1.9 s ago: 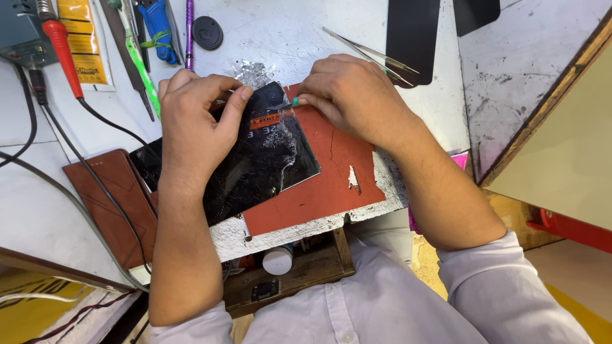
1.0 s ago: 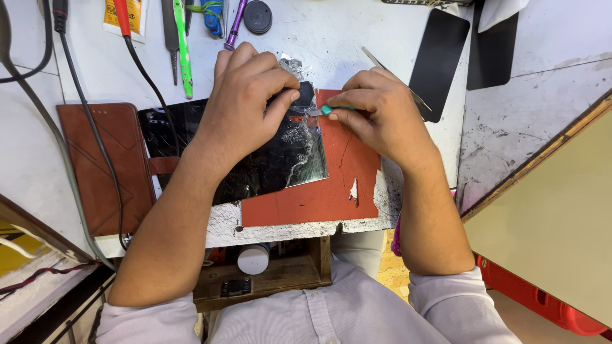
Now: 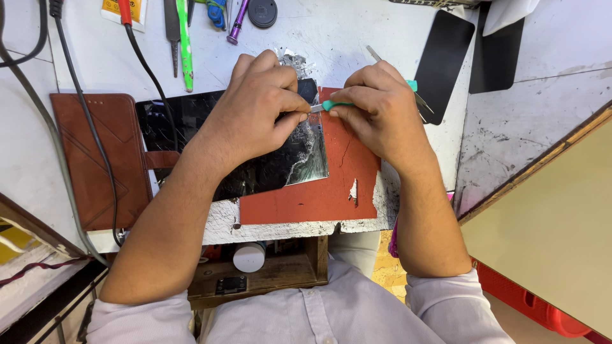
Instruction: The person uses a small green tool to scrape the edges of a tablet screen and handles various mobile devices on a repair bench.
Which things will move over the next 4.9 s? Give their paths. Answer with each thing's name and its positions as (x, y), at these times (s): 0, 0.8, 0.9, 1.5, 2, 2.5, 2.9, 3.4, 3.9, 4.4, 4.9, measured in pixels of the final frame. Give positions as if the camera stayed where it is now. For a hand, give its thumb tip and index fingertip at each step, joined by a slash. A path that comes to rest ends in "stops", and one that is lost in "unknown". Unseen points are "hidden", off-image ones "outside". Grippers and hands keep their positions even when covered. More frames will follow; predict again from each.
left hand: (306, 117)/(308, 112) (301, 94)/(296, 88) (304, 97)/(299, 90) (289, 76)/(285, 75) (289, 68)/(279, 74) (294, 70)/(269, 85) (299, 77)/(271, 87) (299, 77)/(271, 87) (299, 78)/(272, 86) (292, 79)/(270, 81) (293, 109)/(303, 109)

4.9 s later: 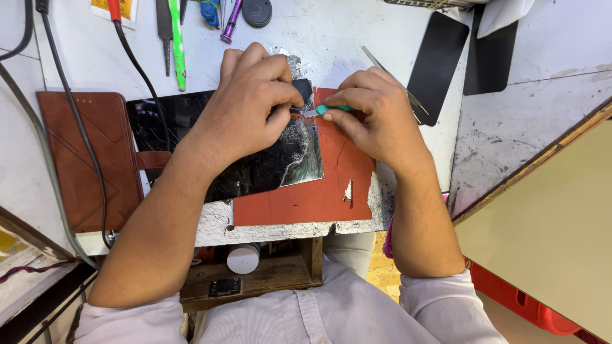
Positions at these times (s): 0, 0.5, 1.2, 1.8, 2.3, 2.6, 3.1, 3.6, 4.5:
left hand: (288, 106)/(297, 107) (289, 105)/(299, 104) (293, 114)/(299, 110) (296, 116)/(301, 102) (289, 86)/(281, 85) (271, 69)/(277, 68) (282, 69)/(264, 78) (288, 75)/(269, 80) (289, 79)/(269, 85)
right hand: (324, 116)/(327, 104) (325, 109)/(329, 95) (325, 119)/(329, 107) (325, 108)/(332, 95) (332, 105)/(336, 94) (329, 122)/(332, 106) (328, 125)/(329, 110) (326, 121)/(327, 108) (325, 116)/(329, 108)

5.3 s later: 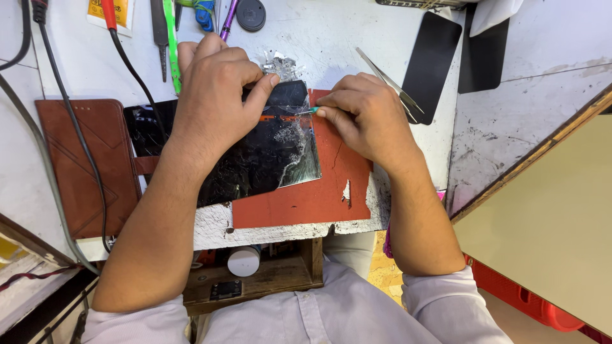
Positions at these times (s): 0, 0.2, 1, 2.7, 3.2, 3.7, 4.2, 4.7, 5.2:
small green scraper tool with metal blade: (318, 110) (319, 105) (352, 101) (337, 29) (330, 38) (367, 52) (365, 96) (335, 117) (341, 114)
left hand: (278, 79)/(259, 87) (277, 80)/(259, 86) (290, 104)/(282, 98) unknown
right hand: (319, 113)/(322, 104) (322, 106)/(324, 101) (341, 99)/(340, 94) (332, 25)/(315, 17) (320, 31)/(306, 23) (356, 52)/(344, 47) (345, 103)/(343, 94) (333, 127)/(333, 113) (333, 123)/(335, 111)

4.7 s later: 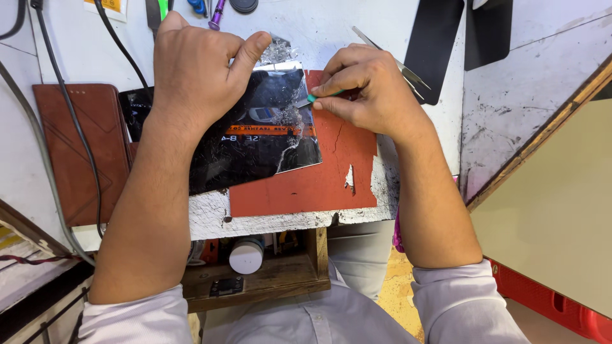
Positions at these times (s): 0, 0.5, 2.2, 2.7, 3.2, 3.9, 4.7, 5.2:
small green scraper tool with metal blade: (319, 97) (326, 93) (338, 81) (348, 81) (341, 81) (335, 71) (332, 86) (335, 91)
left hand: (267, 38)/(235, 74) (265, 40)/(233, 79) (284, 46)/(266, 71) (270, 48)/(247, 74) (275, 35)/(246, 76) (302, 76)/(291, 74) (274, 56)/(269, 62) (266, 39)/(257, 48)
right hand: (318, 107)/(316, 92) (319, 103)/(318, 90) (324, 97)/(321, 85) (335, 100)/(337, 84) (323, 99)/(324, 81) (317, 86)/(323, 66) (316, 101)/(321, 82) (319, 108)/(322, 90)

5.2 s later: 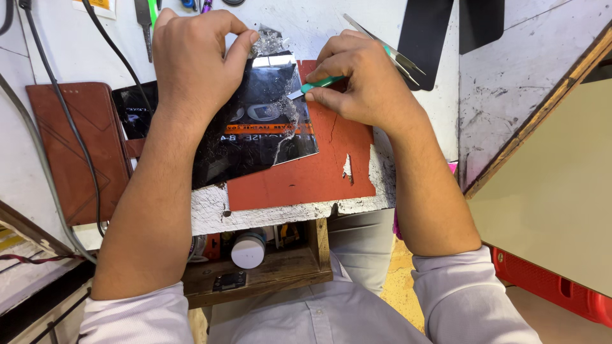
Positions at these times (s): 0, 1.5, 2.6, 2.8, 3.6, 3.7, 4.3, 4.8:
left hand: (253, 31)/(244, 41) (255, 37)/(234, 59) (256, 39)/(233, 67) (255, 40)/(232, 67) (249, 43)/(221, 67) (240, 37)/(223, 63) (225, 44)/(213, 64) (223, 39)/(202, 74)

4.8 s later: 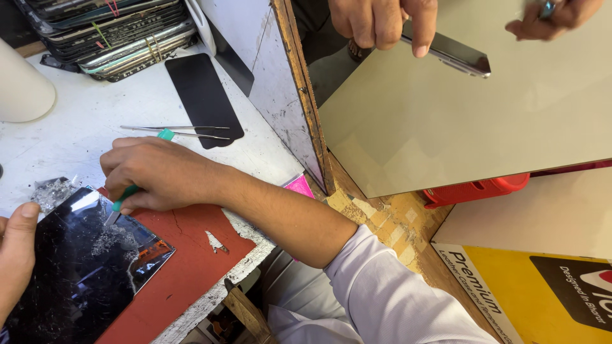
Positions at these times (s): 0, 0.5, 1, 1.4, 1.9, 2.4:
small green scraper tool with metal blade: (128, 193) (123, 183) (104, 184) (103, 178) (86, 168) (89, 154)
left hand: (29, 208)/(31, 250) (25, 208)/(27, 241) (57, 227)/(41, 211) (34, 221)/(29, 228) (105, 187)/(107, 207) (367, 151)/(360, 131)
right hand: (122, 218)/(116, 203) (118, 209)/(116, 192) (84, 200)/(88, 192) (82, 193)/(88, 186) (83, 184)/(72, 168) (52, 178)/(56, 161)

